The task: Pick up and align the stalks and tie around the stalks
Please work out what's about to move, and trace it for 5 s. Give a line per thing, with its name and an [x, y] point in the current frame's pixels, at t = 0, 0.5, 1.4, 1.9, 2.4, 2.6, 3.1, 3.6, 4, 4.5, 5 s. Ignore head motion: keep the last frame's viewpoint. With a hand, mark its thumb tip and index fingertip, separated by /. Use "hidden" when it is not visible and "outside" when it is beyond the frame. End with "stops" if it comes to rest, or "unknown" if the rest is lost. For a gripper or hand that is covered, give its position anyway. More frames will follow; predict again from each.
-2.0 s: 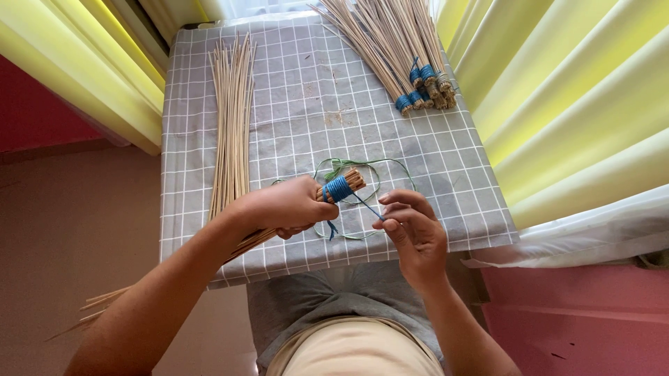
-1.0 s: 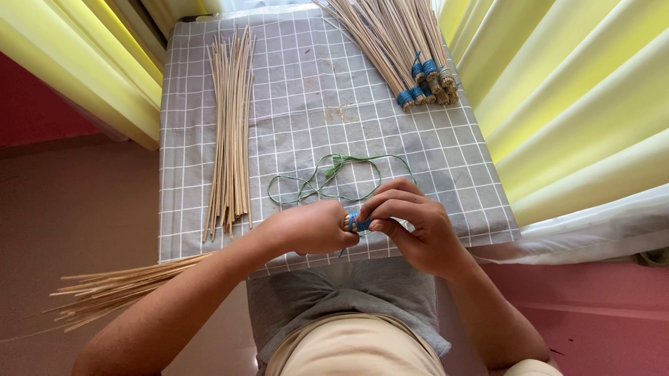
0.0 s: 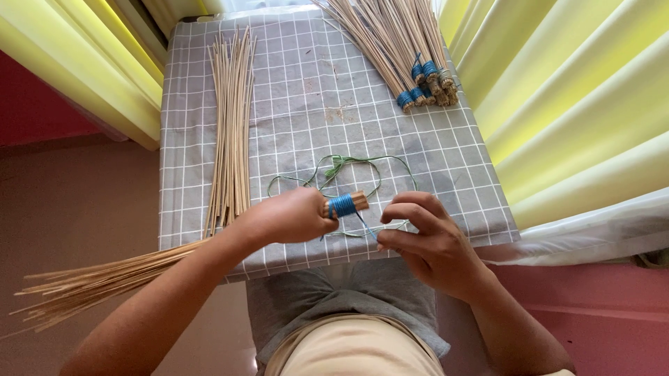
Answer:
bundle of stalks with blue binding: [199, 254] [251, 293] [290, 327] [291, 329] [291, 330] [292, 332] [293, 333] [279, 343] [254, 331] [241, 307] [199, 279]
blue string: [342, 207] [370, 254] [331, 216] [333, 217] [329, 218] [333, 221] [334, 222] [348, 250] [352, 257] [349, 258] [357, 233]
left hand: [332, 229]/[319, 236] [366, 292]/[335, 285] [328, 246]/[306, 248] [319, 249]/[303, 252] [315, 248]/[299, 255] [320, 252]/[302, 257] [325, 252]/[302, 258] [344, 285]/[320, 283] [356, 292]/[322, 281] [355, 288]/[325, 294] [353, 256]/[349, 209]
right hand: [384, 239]/[375, 240] [366, 218]/[365, 230] [354, 204]/[347, 214] [366, 195]/[355, 209] [354, 206]/[351, 202] [351, 207]/[356, 196] [349, 216]/[351, 218] [382, 242]/[363, 255] [370, 270]/[362, 260] [365, 258]/[367, 264] [365, 234]/[370, 239]

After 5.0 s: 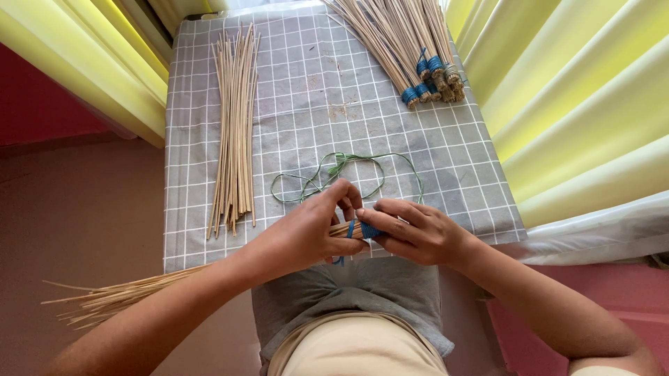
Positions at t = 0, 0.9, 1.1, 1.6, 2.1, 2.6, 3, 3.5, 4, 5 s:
bundle of stalks with blue binding: [209, 274] [212, 217] [210, 211] [210, 200] [193, 178] [195, 180] [207, 199] [208, 201] [210, 200] [246, 230]
blue string: [366, 229] [373, 193] [371, 191] [367, 190] [368, 188] [364, 192] [365, 195] [366, 200] [372, 199] [374, 194]
left hand: [362, 252]/[358, 205] [339, 218]/[362, 189] [345, 203]/[357, 185] [359, 186]/[355, 185] [365, 184]/[364, 182] [358, 185]/[360, 183] [357, 188]/[353, 188] [358, 204]/[356, 196] [362, 197]/[366, 198] [367, 193]/[368, 193]
right hand: [374, 230]/[379, 235] [382, 197]/[371, 204] [377, 195]/[367, 202] [367, 200]/[366, 208] [369, 196]/[374, 198] [368, 189]/[372, 193] [370, 188]/[372, 194] [371, 189]/[373, 195] [373, 185]/[374, 192] [380, 182]/[375, 176]

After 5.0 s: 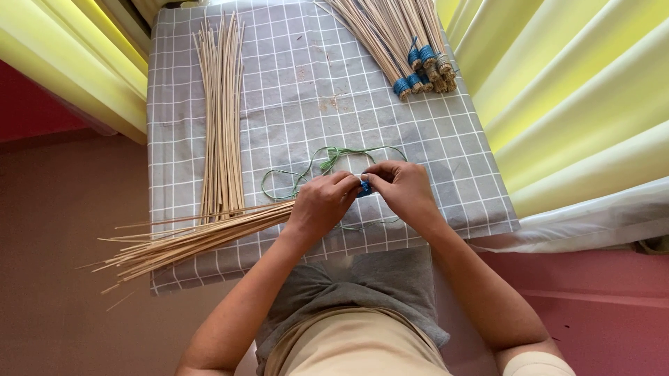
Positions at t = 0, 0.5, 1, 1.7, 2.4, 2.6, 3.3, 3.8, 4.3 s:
bundle of stalks with blue binding: [232, 228] [239, 232] [241, 232] [245, 233] stops
left hand: [356, 186]/[358, 186] [361, 196]/[362, 195] [364, 199]/[360, 192] [364, 198]/[364, 190] [368, 194]/[365, 191] stops
right hand: [369, 175]/[364, 169] [367, 178]/[365, 175] [369, 182]/[366, 178] [364, 188]/[361, 186] [371, 198]/[371, 194] [372, 193]/[373, 190] [371, 192]/[372, 191] [375, 193]/[373, 193] [370, 201]/[376, 200]

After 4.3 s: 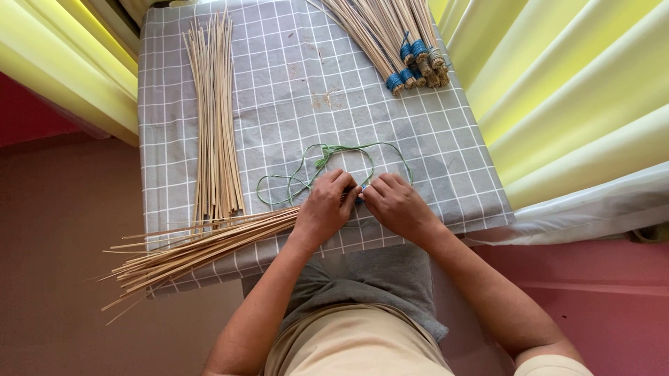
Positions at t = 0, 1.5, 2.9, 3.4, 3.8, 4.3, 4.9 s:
right hand: [364, 199]/[370, 197] [366, 183]/[367, 181] [363, 193]/[362, 190] [362, 192]/[364, 193] [355, 205]/[367, 197] [365, 194]/[372, 197] [363, 207]/[372, 208]

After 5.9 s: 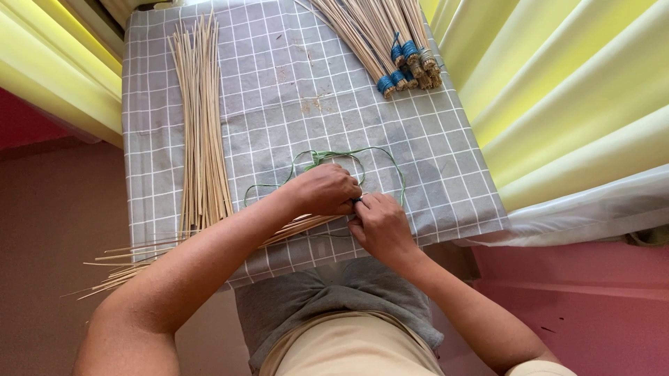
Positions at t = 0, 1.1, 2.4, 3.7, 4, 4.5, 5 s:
bundle of stalks with blue binding: [230, 247] [220, 250] [388, 4] stops
blue string: [354, 205] [353, 204] hidden [394, 26] stops
left hand: [352, 208]/[348, 201] [310, 229]/[307, 212] [325, 269]/[326, 252] [167, 122]/[147, 104] [163, 118]/[138, 106] [286, 110]/[303, 98] [291, 80]/[294, 59]
right hand: [357, 219]/[362, 219] [387, 194]/[382, 189] [388, 37]/[402, 33] [410, 110]/[415, 93] [413, 132]/[423, 111] [286, 174]/[275, 137] [369, 64]/[314, 64]

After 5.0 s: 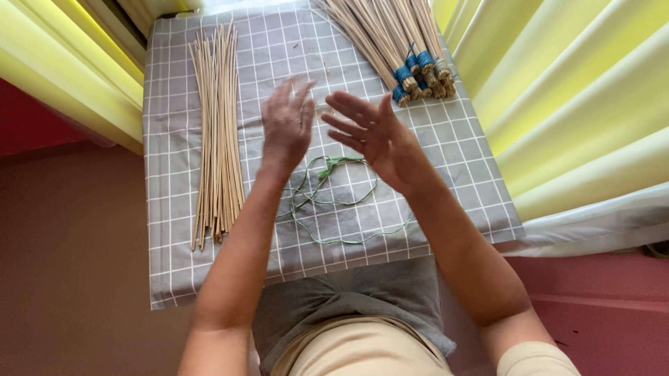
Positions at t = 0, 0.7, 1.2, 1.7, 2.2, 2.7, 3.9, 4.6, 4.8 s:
green string: [340, 194] [330, 184] [335, 151] [443, 82] [401, 150] [396, 157] stops
pair of thin stalks: hidden hidden hidden hidden hidden hidden [302, 124] [327, 120] [336, 115]
left hand: [310, 103]/[313, 81] [316, 169]/[308, 166] [323, 131]/[332, 123] [371, 126]/[367, 106] [258, 156]/[249, 161] [241, 170]/[226, 173] [319, 186]/[321, 183] [294, 177]/[293, 178] [253, 180]/[234, 182]
right hand: [393, 95]/[336, 91] [342, 153]/[346, 152] [341, 113]/[347, 126] [490, 3]/[474, 28] [414, 193]/[405, 168] [426, 201]/[402, 175] [330, 194]/[327, 187] [341, 190]/[335, 192] [348, 190]/[345, 190]

